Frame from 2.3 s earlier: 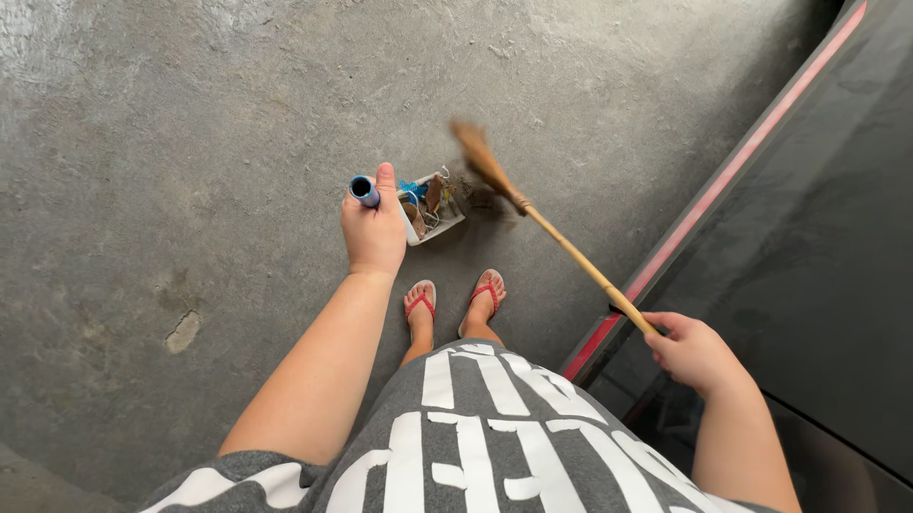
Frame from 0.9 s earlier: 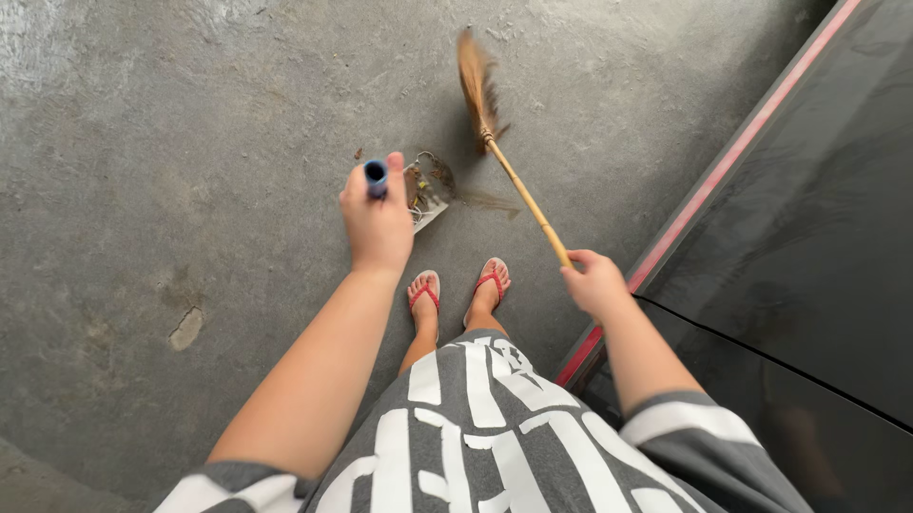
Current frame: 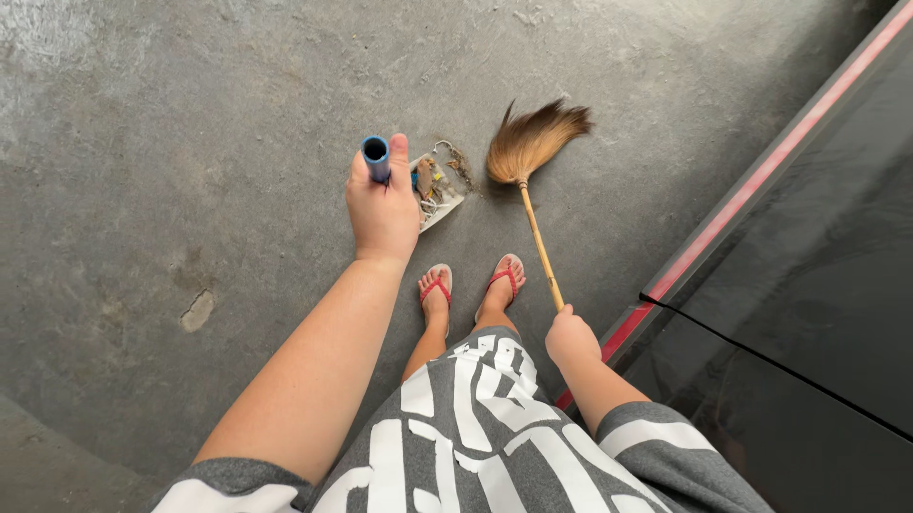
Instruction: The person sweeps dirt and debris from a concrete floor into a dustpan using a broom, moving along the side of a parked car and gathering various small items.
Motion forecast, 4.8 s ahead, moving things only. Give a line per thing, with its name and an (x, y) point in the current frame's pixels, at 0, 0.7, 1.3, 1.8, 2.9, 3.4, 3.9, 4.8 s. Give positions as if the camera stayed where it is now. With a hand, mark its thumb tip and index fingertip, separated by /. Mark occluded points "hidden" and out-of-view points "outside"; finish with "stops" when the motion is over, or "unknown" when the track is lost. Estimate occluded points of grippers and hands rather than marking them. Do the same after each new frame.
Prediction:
straw broom with bamboo handle: (528, 204) (543, 203) (576, 205) (521, 222) (513, 247) (571, 238) (617, 246) (470, 126)
white dustpan with long blue handle: (434, 194) (415, 199) (380, 184) (452, 197) (388, 216) (400, 208) (478, 142) (304, 182)
left hand: (401, 140)/(396, 173) (376, 121)/(377, 150) (450, 166)/(430, 178) (451, 116)/(426, 146) (271, 197)/(282, 227) (149, 273)/(184, 289) (260, 211)/(275, 211) (39, 211)/(80, 248)
right hand: (562, 324)/(568, 315) (621, 362)/(622, 342) (610, 333)/(602, 337) (564, 362)/(568, 367) (583, 414)/(574, 401) (612, 396)/(601, 385) (631, 399)/(623, 391) (557, 266)/(546, 276)

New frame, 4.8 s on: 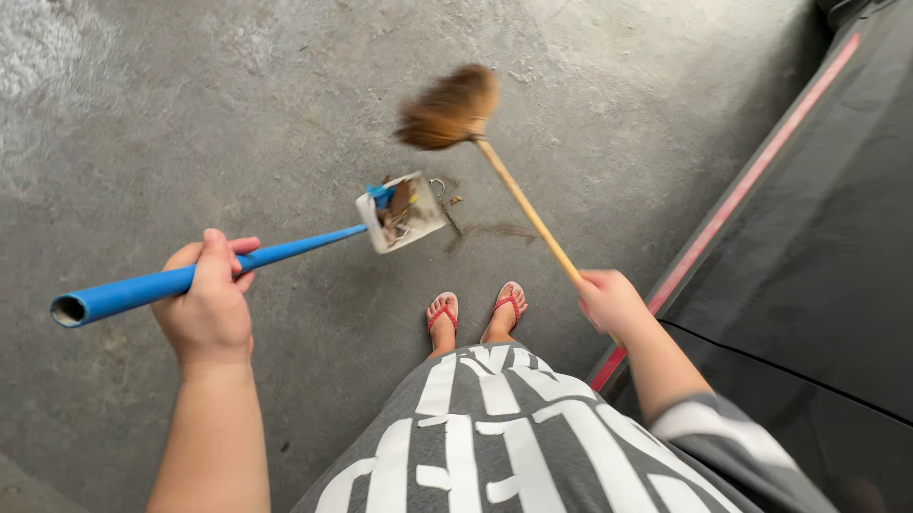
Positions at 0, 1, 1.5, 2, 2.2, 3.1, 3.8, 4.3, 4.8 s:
straw broom with bamboo handle: (501, 170) (540, 230) (477, 263) (566, 212) (596, 233) (597, 204) (585, 223) (597, 241) (555, 234)
white dustpan with long blue handle: (398, 212) (421, 268) (381, 292) (422, 268) (443, 252) (425, 251) (425, 242) (431, 242) (416, 238)
left hand: (210, 234)/(233, 263) (245, 325)/(262, 354) (189, 355)/(204, 382) (263, 308)/(277, 331) (299, 275)/(311, 297) (280, 276)/(295, 299) (283, 285)/(299, 306) (292, 280)/(308, 297) (288, 269)/(301, 277)
right hand: (576, 281)/(567, 291) (640, 334)/(635, 331) (563, 320)/(564, 317) (654, 308)/(653, 302) (698, 367)/(696, 355) (639, 284)/(636, 286) (618, 271)/(616, 276) (671, 323)/(662, 324) (609, 271)/(598, 277)

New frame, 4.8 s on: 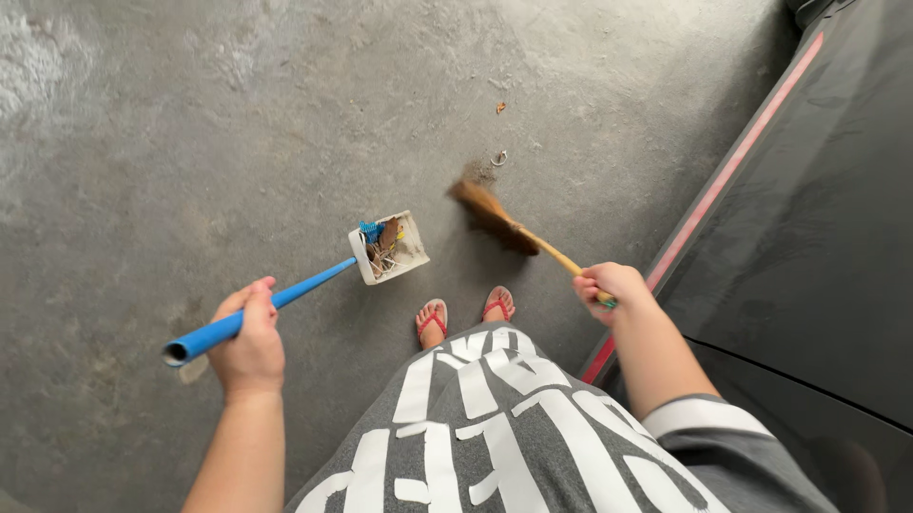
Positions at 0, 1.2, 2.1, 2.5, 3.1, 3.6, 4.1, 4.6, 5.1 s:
straw broom with bamboo handle: (531, 237) (590, 164) (622, 157) (589, 190) (609, 192) (536, 220) (577, 211) (528, 229) (561, 195)
white dustpan with long blue handle: (387, 248) (478, 167) (485, 160) (508, 158) (483, 167) (472, 187) (447, 193) (446, 204) (414, 215)
left hand: (259, 284)/(273, 290) (425, 179)/(422, 200) (458, 148)/(448, 172) (503, 125)/(482, 145) (452, 153)/(422, 164) (465, 140)/(445, 159) (404, 182)/(383, 199) (434, 171)/(418, 187) (341, 239)/(333, 255)
right hand: (584, 272)/(574, 278) (684, 224)/(677, 220) (705, 239)/(701, 228) (621, 264)/(622, 268) (704, 287)/(700, 271) (583, 288)/(586, 292) (671, 291)/(665, 281) (607, 304)/(601, 296) (655, 271)/(651, 260)

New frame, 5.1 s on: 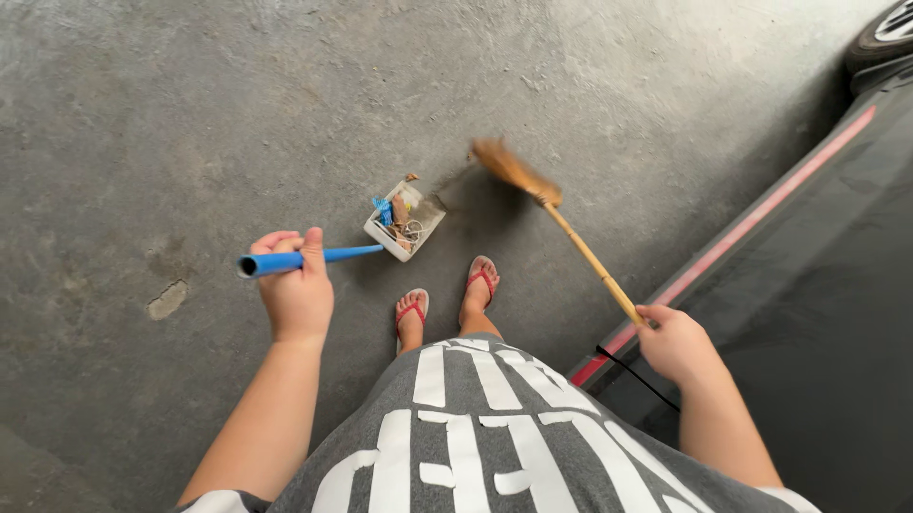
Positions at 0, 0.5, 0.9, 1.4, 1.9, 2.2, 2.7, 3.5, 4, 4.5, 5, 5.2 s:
straw broom with bamboo handle: (564, 225) (467, 238) (510, 263) (488, 288) (481, 292) (465, 249) (450, 303) (406, 281) (431, 214) (390, 297) (488, 289) (464, 313)
white dustpan with long blue handle: (404, 221) (369, 227) (362, 234) (352, 265) (326, 275) (308, 282) (297, 287) (280, 300) (274, 299) (262, 307) (267, 323) (281, 330)
left hand: (321, 233)/(310, 245) (323, 189)/(316, 213) (296, 229)/(284, 250) (338, 256)/(323, 271) (268, 287)/(261, 300) (268, 286)/(264, 303) (239, 299)/(237, 312) (245, 279)/(237, 292) (232, 299)/(234, 317) (224, 306)/(224, 323) (216, 354)/(213, 366) (263, 347)/(255, 361)
right hand: (640, 326)/(639, 312) (532, 326)/(529, 312) (612, 384)/(608, 365) (516, 388)/(526, 377) (583, 403)/(582, 382) (514, 342)/(515, 331) (558, 397)/(555, 374) (493, 356)/(485, 331) (503, 305)/(505, 291) (495, 380)/(494, 354) (564, 368)/(563, 349) (515, 379)/(522, 370)

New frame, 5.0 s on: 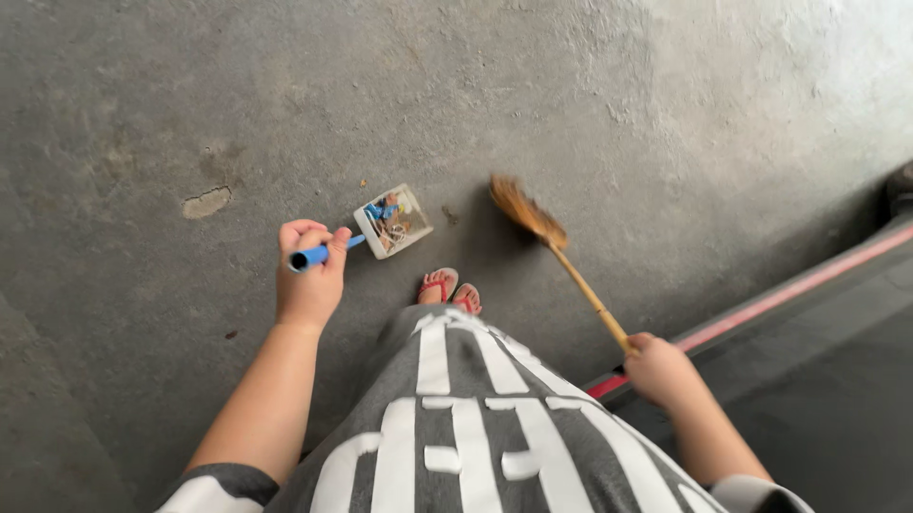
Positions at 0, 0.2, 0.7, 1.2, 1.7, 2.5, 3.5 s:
straw broom with bamboo handle: (568, 266) (537, 283) (502, 290) (509, 314) (412, 271) (363, 255) (444, 270)
white dustpan with long blue handle: (392, 221) (400, 233) (381, 243) (264, 259) (170, 265) (215, 247) (214, 253)
left hand: (342, 233)/(329, 245) (381, 242)/(366, 255) (337, 243)/(325, 256) (103, 296)/(120, 308) (108, 298)/(110, 310) (174, 218)/(178, 240) (138, 251)/(145, 267)
right hand: (627, 355)/(626, 340) (574, 355)/(578, 350) (610, 389)/(602, 372) (615, 361)/(596, 345) (514, 328)/(511, 307) (454, 349)/(456, 319) (482, 363)/(495, 351)

